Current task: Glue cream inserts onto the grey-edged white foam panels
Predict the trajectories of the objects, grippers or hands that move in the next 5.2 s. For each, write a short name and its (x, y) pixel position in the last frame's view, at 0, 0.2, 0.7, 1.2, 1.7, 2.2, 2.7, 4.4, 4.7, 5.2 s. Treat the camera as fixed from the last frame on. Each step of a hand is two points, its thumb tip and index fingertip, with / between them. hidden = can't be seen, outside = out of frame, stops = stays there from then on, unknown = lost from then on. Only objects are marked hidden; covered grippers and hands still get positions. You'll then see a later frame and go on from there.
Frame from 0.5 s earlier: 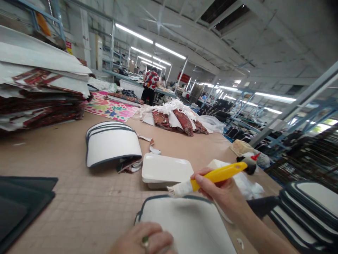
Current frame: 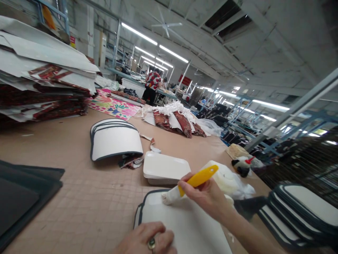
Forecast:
yellow-handled glue brush: (190, 184) (227, 193) (246, 226) outside outside (253, 185) (213, 170) (198, 171) (202, 170) (221, 146)
cream insert sheet: (166, 167) (166, 167) (166, 167) (166, 167) (166, 167) (166, 167) (169, 168) (167, 168) (170, 165) (177, 141)
right hand: (180, 183)/(181, 188) (217, 187)/(216, 191) (226, 219)/(223, 220) (206, 250)/outside (276, 248)/(268, 250) (240, 179)/(233, 175) (203, 169)/(199, 163) (191, 179)/(190, 169) (194, 178)/(193, 168) (210, 149)/(210, 141)

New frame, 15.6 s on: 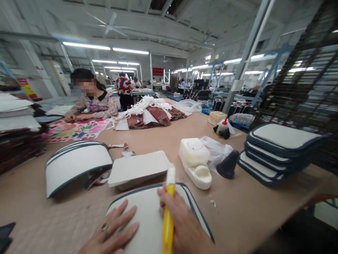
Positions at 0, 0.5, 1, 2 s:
yellow-handled glue brush: (169, 210) (183, 208) (185, 212) (210, 229)
right hand: (161, 212)/(152, 195) (173, 210)/(169, 203) (168, 211)/(173, 208) (191, 206)/(187, 182)

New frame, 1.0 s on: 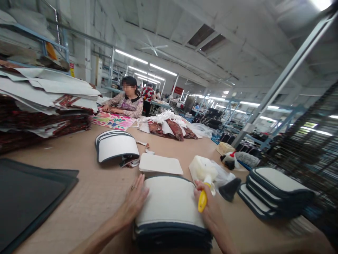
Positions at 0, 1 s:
yellow-handled glue brush: (204, 194) (223, 200)
left hand: (147, 190)/(148, 176) (173, 180)/(169, 179)
right hand: (194, 190)/(195, 192) (215, 186)/(211, 175)

